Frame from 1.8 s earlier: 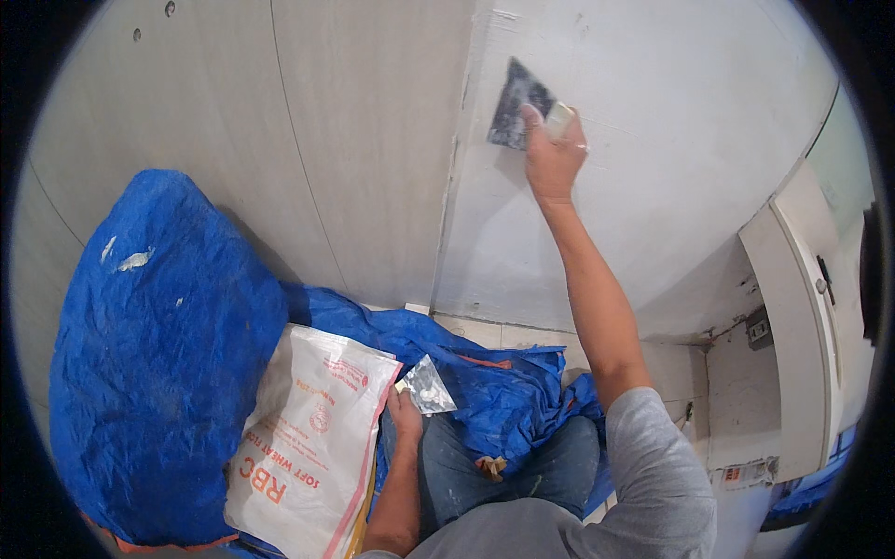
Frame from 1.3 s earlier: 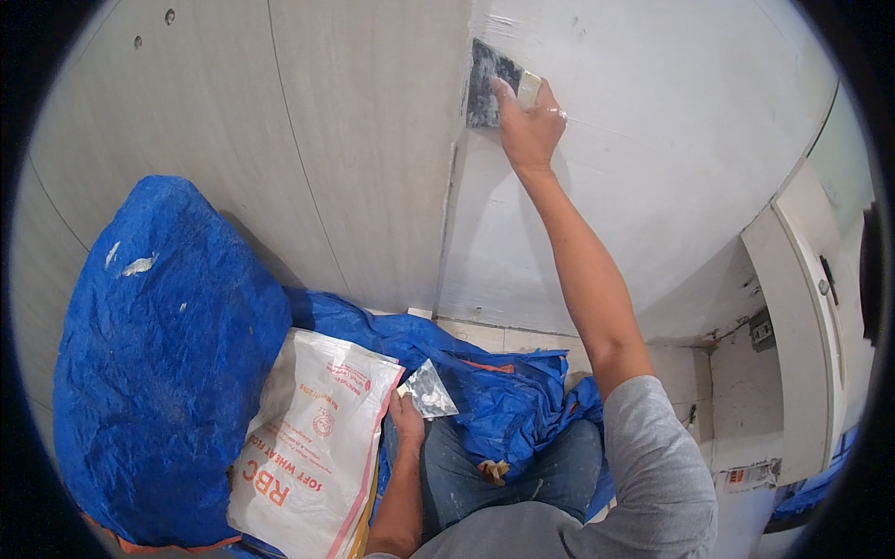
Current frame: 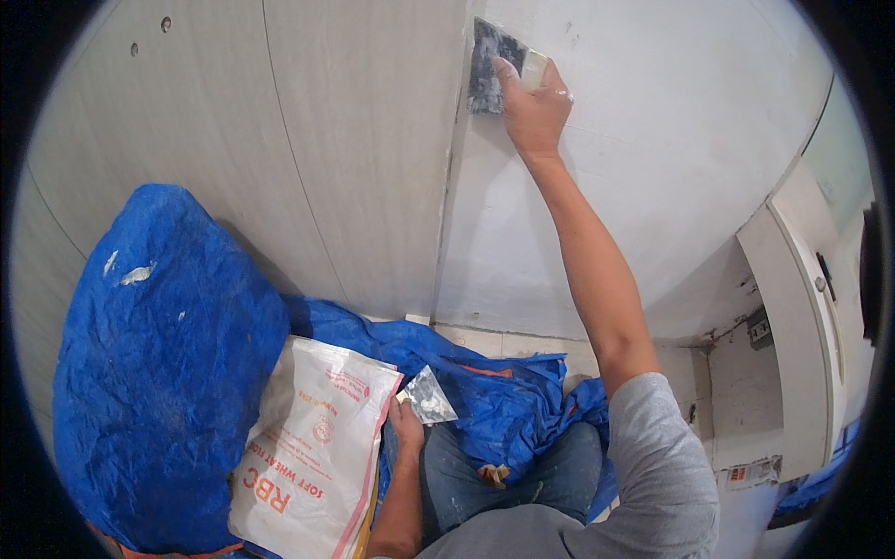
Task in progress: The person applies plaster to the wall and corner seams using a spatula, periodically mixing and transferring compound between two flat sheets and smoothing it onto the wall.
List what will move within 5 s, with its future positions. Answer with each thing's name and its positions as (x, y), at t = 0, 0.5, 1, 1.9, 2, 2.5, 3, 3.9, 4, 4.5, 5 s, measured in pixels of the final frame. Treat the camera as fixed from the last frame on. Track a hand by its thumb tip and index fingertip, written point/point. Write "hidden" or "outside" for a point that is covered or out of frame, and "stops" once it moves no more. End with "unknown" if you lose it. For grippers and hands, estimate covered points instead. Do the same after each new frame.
dark metal putty scraper with cream handle: (499, 67) (543, 56) (521, 281) (583, 126) (581, 70) (583, 17) (553, 58) (566, 84) (586, 48) (563, 47) (532, 58)
shiny plaster-covered metal scraper: (425, 397) (425, 397) (449, 376) (436, 399) stops
left hand: (405, 401)/(407, 393) (404, 399)/(401, 390) (428, 373)/(434, 359) (420, 399)/(426, 387) stops
right hand: (503, 60)/(520, 65) (547, 49)/(563, 55) (526, 250)/(521, 261) (591, 104)/(611, 110) (586, 47)/(608, 56) (577, 7)/(594, 13) (557, 48)/(576, 43) (571, 72)/(587, 71) (594, 38)/(606, 46) (574, 36)/(585, 40) (539, 52)/(551, 56)

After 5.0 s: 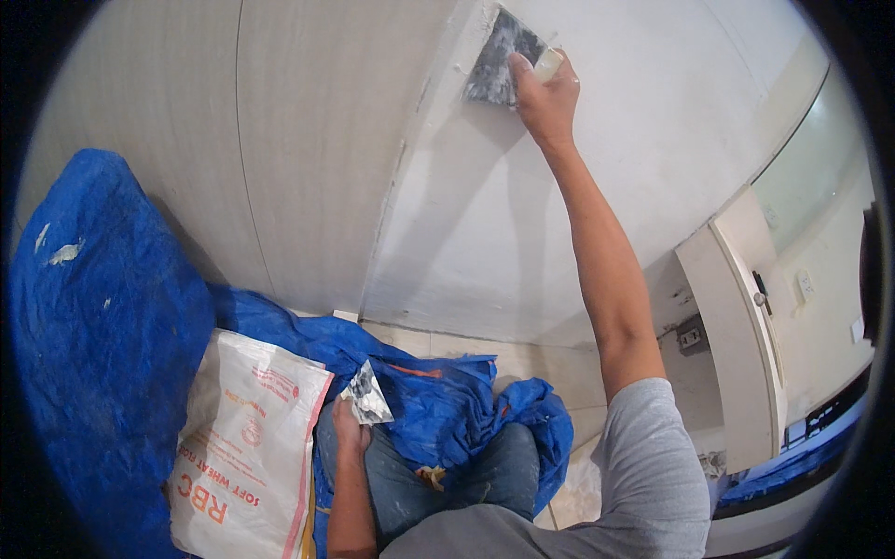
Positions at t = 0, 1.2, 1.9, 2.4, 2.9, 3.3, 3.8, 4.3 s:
dark metal putty scraper with cream handle: (506, 60) (496, 56) (502, 85) (493, 58) (517, 64) (510, 62) (506, 63) (514, 71)
right hand: (516, 55)/(525, 62) (515, 45)/(524, 42) (511, 78)/(520, 88) (504, 50)/(516, 52) (525, 60)/(530, 62) (516, 58)/(520, 55) (512, 59)/(517, 55) (518, 63)/(523, 59)

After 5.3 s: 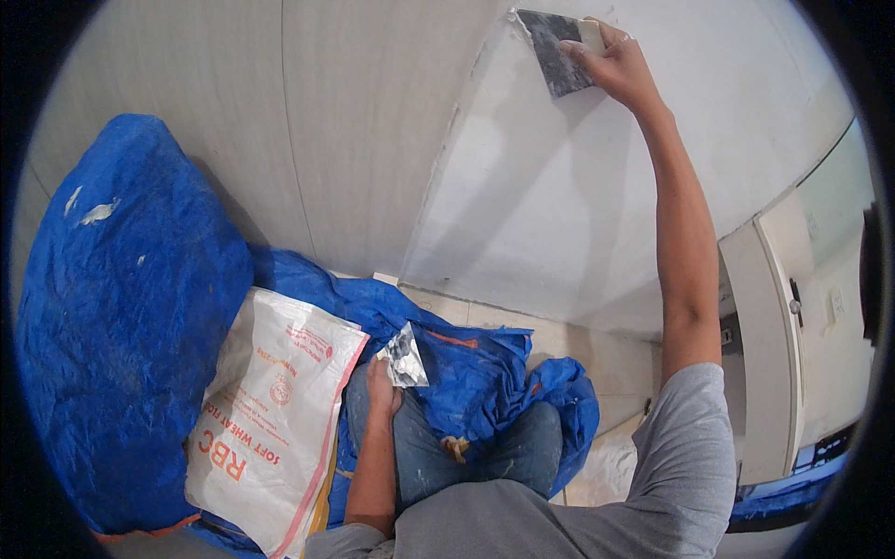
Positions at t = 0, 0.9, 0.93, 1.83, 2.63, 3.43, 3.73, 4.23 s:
dark metal putty scraper with cream handle: (558, 50) (493, 349) (495, 352) (563, 397) (536, 418) (547, 384) (524, 415) (531, 406)
shiny plaster-covered metal scraper: (403, 358) (440, 407) (445, 410) (500, 431) (494, 425) (454, 423) (465, 412) (459, 406)
left hand: (386, 358)/(393, 348) (422, 387)/(434, 379) (427, 390)/(439, 382) (492, 406)/(500, 394) (485, 402)/(486, 395) (430, 409)/(436, 399) (450, 400)/(457, 390) (446, 385)/(450, 374)
right hand: (564, 45)/(572, 42) (509, 351)/(501, 345) (511, 357)/(503, 350) (578, 392)/(566, 383) (553, 427)/(544, 415) (556, 382)/(544, 379) (538, 407)/(532, 401) (566, 410)/(556, 401)

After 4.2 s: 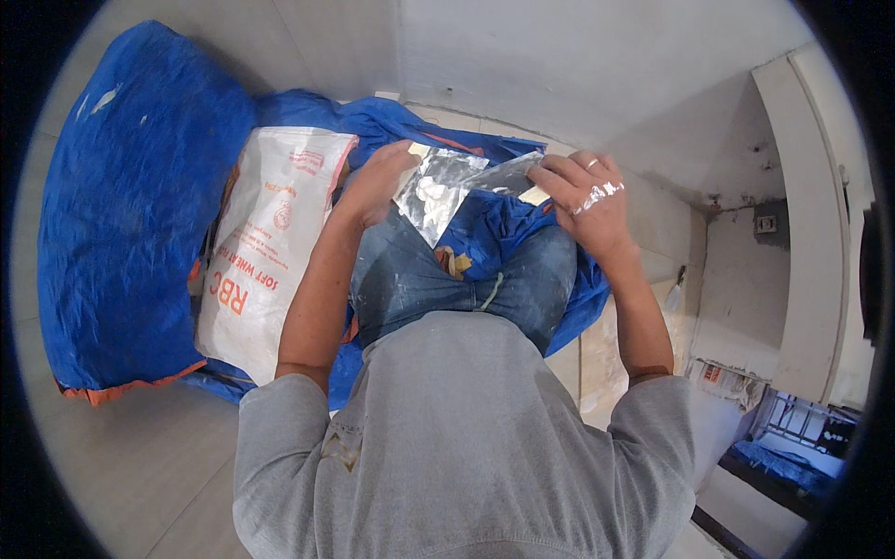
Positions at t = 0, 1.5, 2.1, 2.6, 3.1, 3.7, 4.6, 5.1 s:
dark metal putty scraper with cream handle: (509, 177) (454, 160) (478, 168) (475, 169) (500, 22) hidden hidden hidden
shiny plaster-covered metal scraper: (436, 187) (418, 150) (410, 134) (415, 136) (417, 164) (431, 169) stops
left hand: (417, 158)/(428, 153) (392, 150)/(403, 143) (378, 138)/(385, 134) (387, 140)/(393, 133) (391, 166)/(397, 160) (407, 169)/(414, 163) stops
right hand: (558, 193)/(538, 171) (495, 186)/(465, 161) (494, 172)/(488, 154) (485, 166)/(490, 148) (509, 23)/(527, 27) unknown

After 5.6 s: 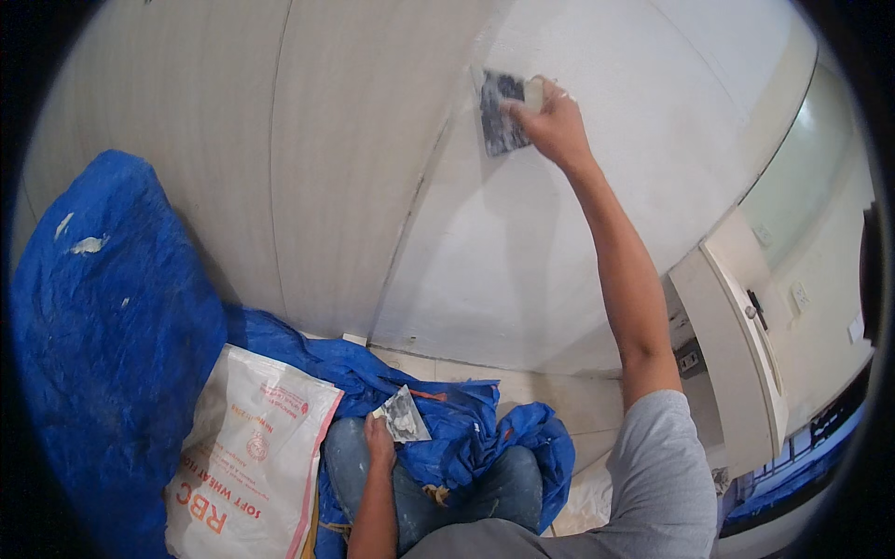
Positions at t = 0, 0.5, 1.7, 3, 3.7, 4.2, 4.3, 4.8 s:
dark metal putty scraper with cream handle: (505, 110) (525, 73) (585, 96) (519, 131) (456, 150) (467, 183) (457, 201) (499, 127)
right hand: (508, 100)/(523, 99) (524, 66)/(541, 58) (591, 83)/(605, 99) (535, 118)/(553, 127) (458, 140)/(483, 154) (475, 177)/(492, 183) (459, 198)/(477, 195) (500, 120)/(522, 118)

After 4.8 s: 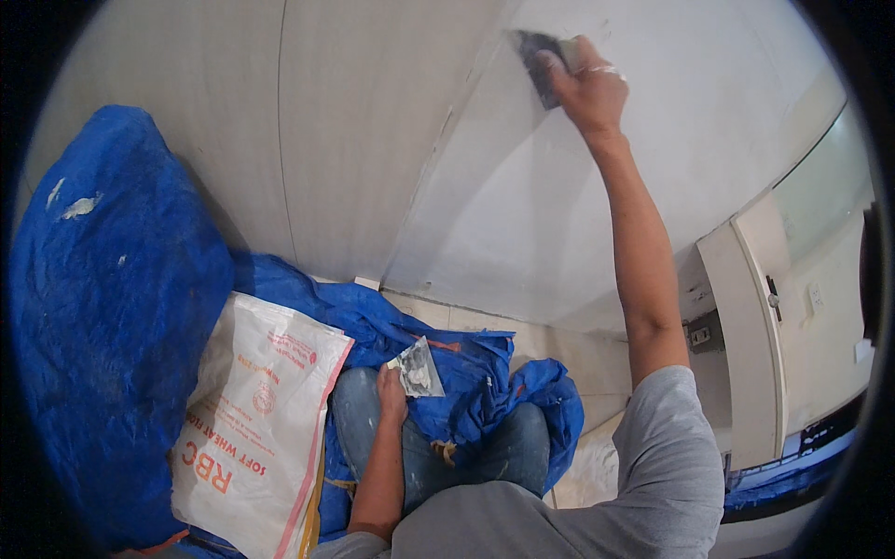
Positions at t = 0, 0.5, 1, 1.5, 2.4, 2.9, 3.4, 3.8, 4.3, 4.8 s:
dark metal putty scraper with cream handle: (544, 64) (468, 285) (494, 392) (517, 418) (515, 426) (505, 407) (501, 399) (519, 407) (504, 419) (504, 369)
shiny plaster-covered metal scraper: (417, 369) (417, 367) (435, 385) (442, 380) (475, 398) (457, 403) (465, 410) (448, 390) (458, 403) (420, 380)
left hand: (396, 368)/(402, 363) (400, 366)/(408, 355) (416, 378)/(427, 366) (415, 385)/(417, 370) (451, 396)/(454, 388) (431, 395)/(434, 389) (444, 391)/(456, 378) (420, 385)/(428, 377) (430, 401)/(436, 393) (389, 380)/(396, 370)
right hand: (545, 57)/(569, 59) (475, 269)/(480, 269) (496, 375)/(496, 374) (519, 416)/(517, 407) (524, 419)/(517, 410) (513, 399)/(518, 398) (511, 386)/(496, 374) (527, 398)/(520, 395) (513, 411)/(511, 407) (510, 373)/(511, 368)

